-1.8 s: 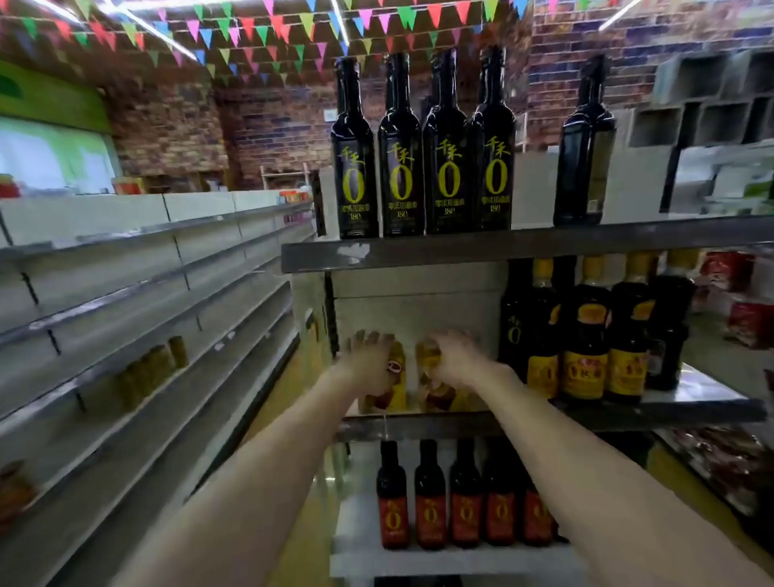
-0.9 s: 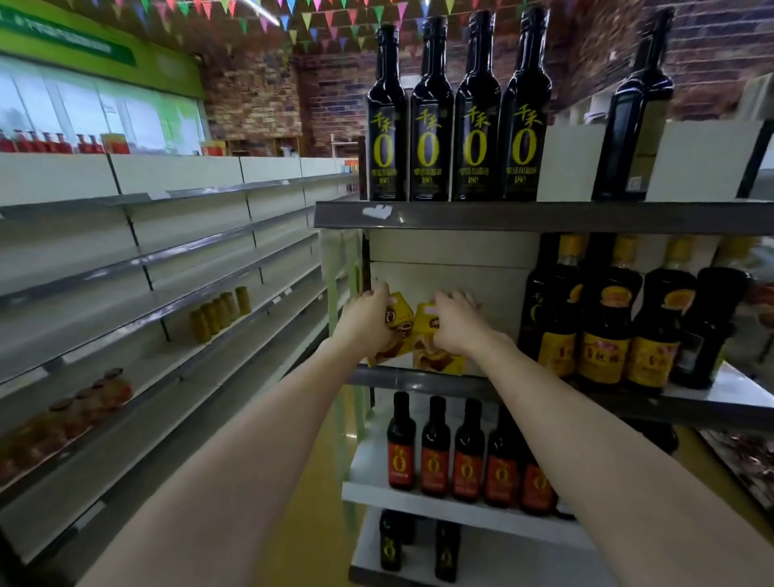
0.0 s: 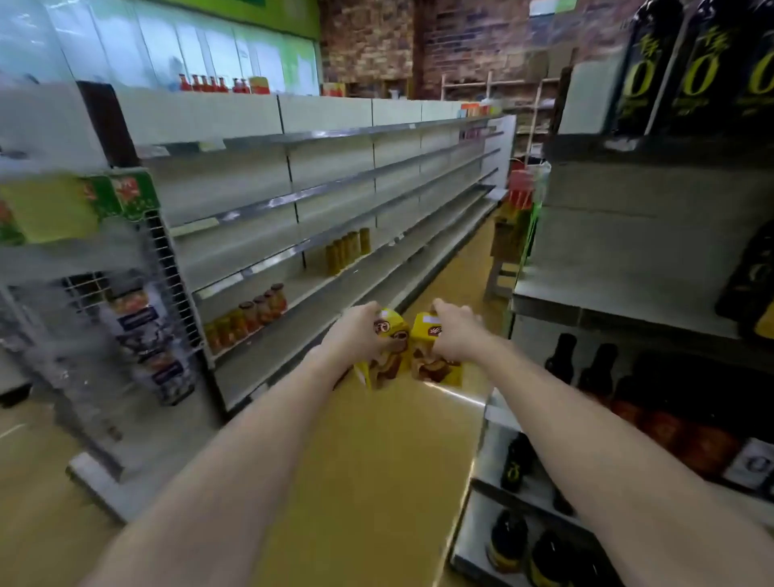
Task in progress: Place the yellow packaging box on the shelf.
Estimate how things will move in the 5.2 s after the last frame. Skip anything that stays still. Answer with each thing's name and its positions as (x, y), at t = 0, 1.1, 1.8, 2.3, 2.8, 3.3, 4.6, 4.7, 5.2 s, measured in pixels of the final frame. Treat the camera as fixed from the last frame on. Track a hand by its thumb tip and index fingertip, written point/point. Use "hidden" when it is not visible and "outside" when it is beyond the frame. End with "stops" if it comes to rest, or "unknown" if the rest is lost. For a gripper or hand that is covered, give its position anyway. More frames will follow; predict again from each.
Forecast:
yellow snack cake box: (382, 350) (368, 299) (362, 257) (369, 238) (392, 212) (409, 195) (435, 176) (438, 174) (445, 168)
yellow snack cake box: (434, 351) (403, 301) (391, 257) (397, 240) (418, 218) (430, 196) (451, 176) (455, 174) (459, 167)
left hand: (403, 345)/(382, 319) (380, 287)/(372, 273) (372, 245)/(365, 243) (374, 226)/(372, 226) (396, 206)/(385, 205) (410, 193)/(407, 189) (433, 170)/(436, 174) (436, 168)/(439, 172) (446, 160)/(441, 166)
right hand: (433, 349)/(432, 312) (395, 294)/(402, 276) (383, 244)/(393, 245) (395, 225)/(405, 228) (420, 211)/(433, 208) (431, 191)/(441, 191) (453, 173)/(457, 171) (456, 172)/(459, 170) (462, 165)/(465, 162)

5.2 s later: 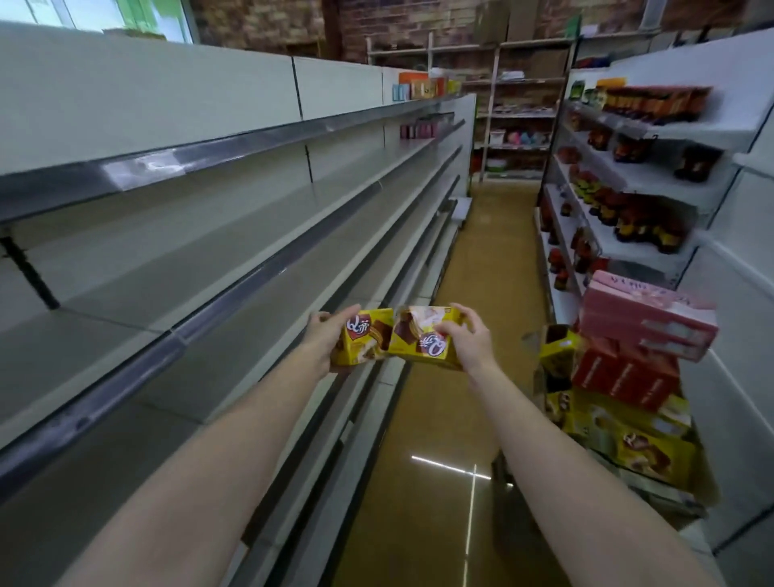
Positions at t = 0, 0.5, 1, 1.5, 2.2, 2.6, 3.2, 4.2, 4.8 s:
yellow snack cake box: (363, 336) (376, 246) (393, 182) (355, 163) (318, 181) (313, 182) (320, 179) (317, 178) (310, 179)
yellow snack cake box: (424, 335) (418, 246) (423, 193) (386, 166) (344, 171) (339, 171) (332, 167) (326, 166) (323, 169)
left hand: (363, 306)/(345, 319) (373, 219)/(362, 235) (394, 165)/(379, 174) (357, 138)/(344, 156) (319, 166)/(307, 169) (314, 166)/(305, 168) (328, 168)/(321, 158) (327, 168)/(317, 157) (320, 174)/(312, 158)
right hand: (436, 328)/(446, 308) (423, 234)/(431, 238) (428, 186)/(436, 191) (394, 157)/(397, 155) (352, 160)/(354, 155) (343, 158)/(341, 166) (340, 152)/(338, 149) (335, 158)/(330, 151) (340, 167)/(328, 152)

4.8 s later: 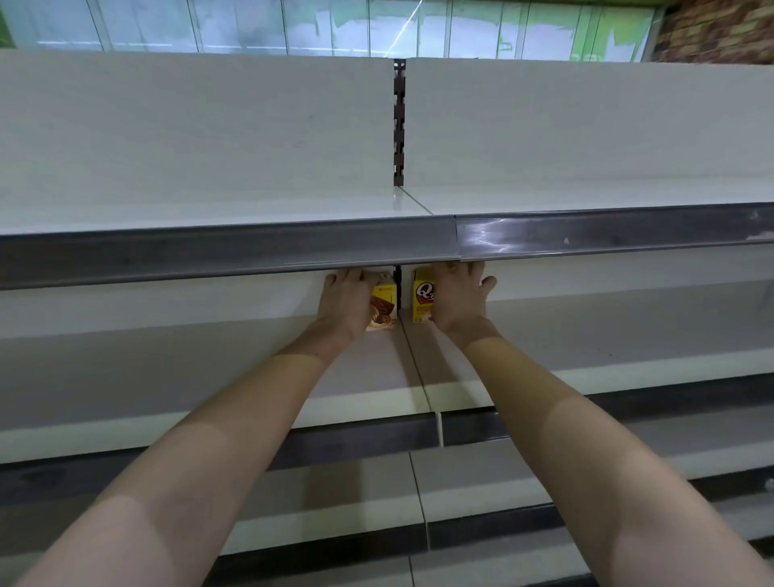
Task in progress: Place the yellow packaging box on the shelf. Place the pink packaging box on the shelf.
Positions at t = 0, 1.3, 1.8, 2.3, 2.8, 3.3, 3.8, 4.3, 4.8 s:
yellow snack cake box: (377, 304) (366, 291) stops
left hand: (368, 309)/(377, 272) (389, 320)/(389, 322) (530, 345)/(538, 353) outside unknown
right hand: (449, 309)/(440, 268) (427, 313)/(426, 299) (577, 344)/(566, 341) outside unknown

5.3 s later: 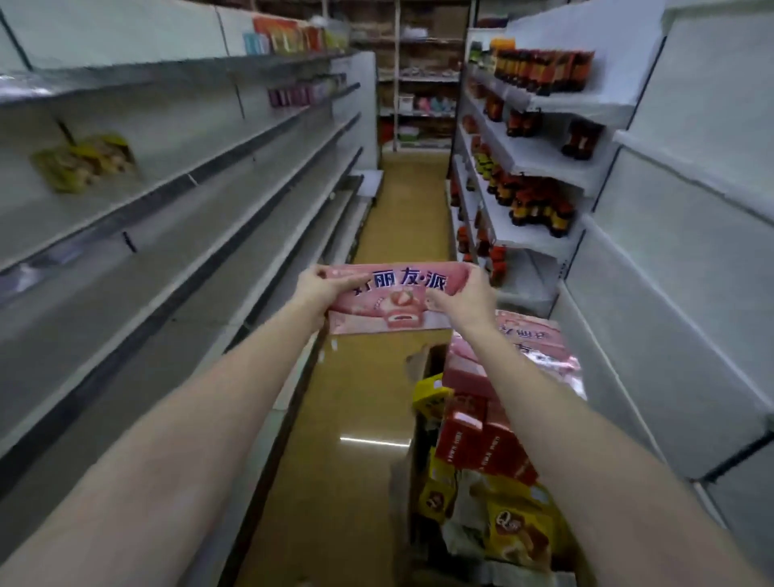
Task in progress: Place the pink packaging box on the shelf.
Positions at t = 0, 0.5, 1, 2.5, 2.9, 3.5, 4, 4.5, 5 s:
pink strawberry pie box: (395, 297) (234, 271) (114, 236) (106, 178) (29, 191) outside outside outside outside
left hand: (374, 281)/(345, 275) (214, 255)/(166, 252) (96, 185)/(83, 205) (86, 202)/(11, 175) outside outside outside outside outside
right hand: (422, 293)/(456, 273) (256, 288)/(293, 240) (121, 283)/(124, 221) (162, 178)/(170, 190) (101, 193)/(106, 200) (10, 225)/(14, 204) outside outside outside

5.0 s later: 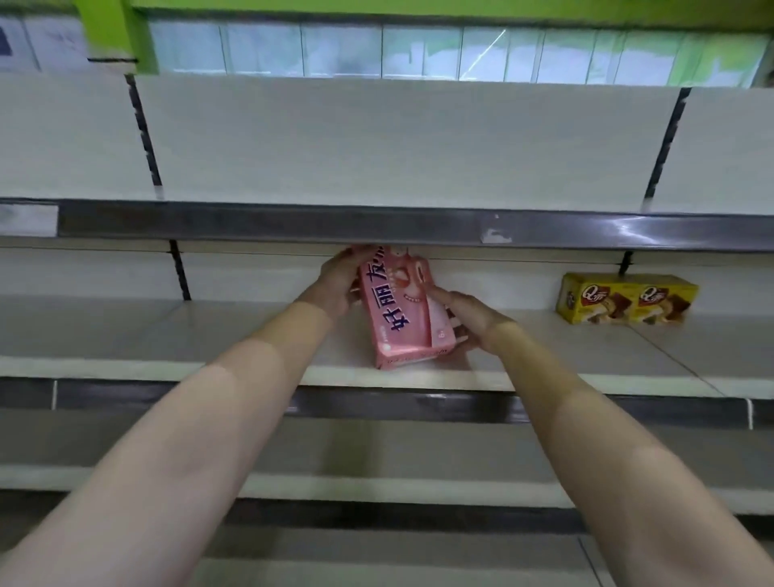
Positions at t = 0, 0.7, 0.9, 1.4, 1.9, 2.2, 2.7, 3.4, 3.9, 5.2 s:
pink strawberry pie box: (403, 307) (424, 310) (430, 303) (433, 299) (439, 291) (441, 288) (440, 273) stops
left hand: (380, 252)/(377, 254) (419, 294)/(410, 299) (422, 292)/(431, 272) (419, 284)/(436, 265) (422, 275)/(441, 265) (438, 279)/(458, 260) (561, 356)/(559, 367) unknown
right hand: (422, 282)/(420, 311) (459, 305)/(452, 319) (474, 307)/(492, 294) (462, 307)/(482, 304) (475, 302)/(492, 299) (493, 306)/(508, 304) (607, 356)/(611, 350) unknown

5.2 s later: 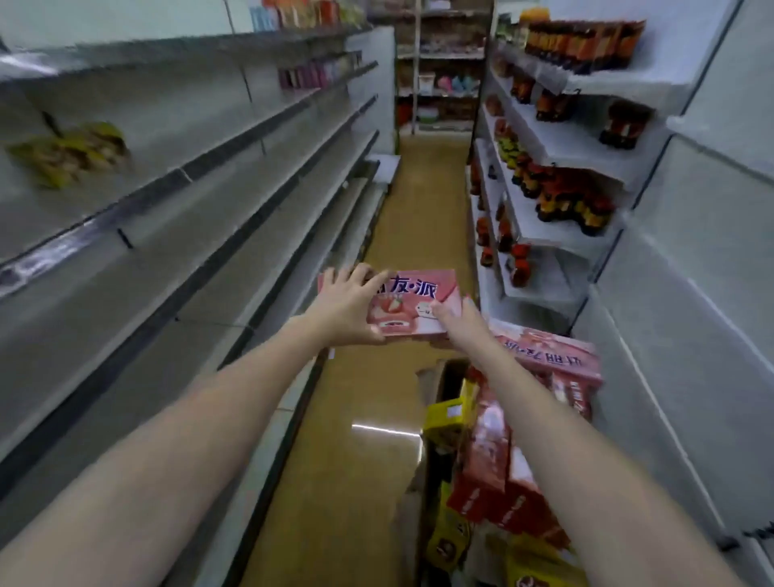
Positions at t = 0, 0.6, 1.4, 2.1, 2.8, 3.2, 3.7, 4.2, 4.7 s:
pink strawberry pie box: (393, 303) (219, 271) (23, 217) outside outside stops
left hand: (394, 340)/(387, 269) (171, 282)/(125, 246) outside outside outside outside outside outside (157, 230)/(152, 236)
right hand: (426, 299)/(445, 304) (266, 268)/(280, 268) (76, 202)/(111, 202) outside outside outside outside (18, 198)/(21, 192) (208, 235)/(216, 232)

